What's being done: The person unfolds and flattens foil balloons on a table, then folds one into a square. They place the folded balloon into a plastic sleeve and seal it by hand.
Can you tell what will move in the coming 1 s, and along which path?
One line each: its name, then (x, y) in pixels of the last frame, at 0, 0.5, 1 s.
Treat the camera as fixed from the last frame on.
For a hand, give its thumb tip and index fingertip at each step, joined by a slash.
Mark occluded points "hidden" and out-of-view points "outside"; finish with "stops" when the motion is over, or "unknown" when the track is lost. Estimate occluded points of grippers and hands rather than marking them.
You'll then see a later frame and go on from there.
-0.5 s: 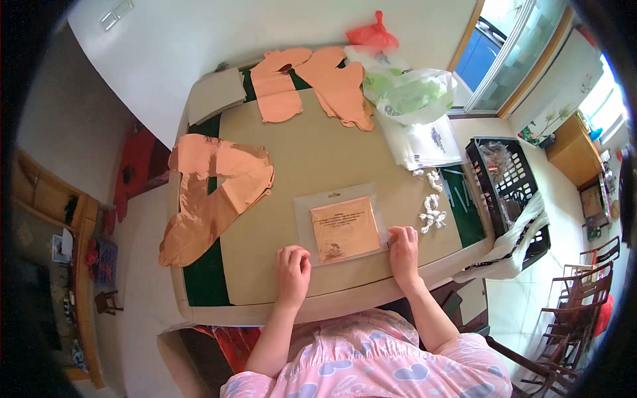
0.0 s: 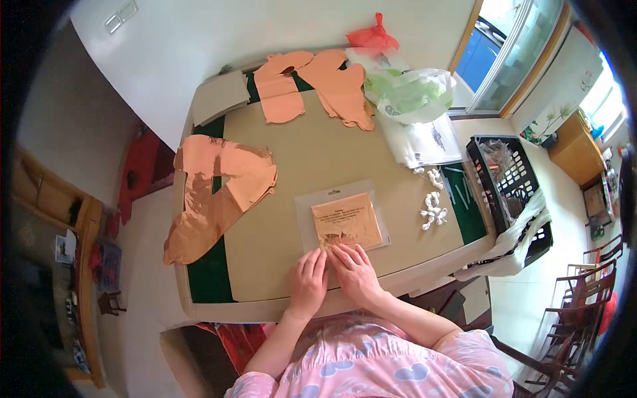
right hand: (339, 272)/(331, 253) (368, 264)/(363, 243) (383, 255)/(379, 242)

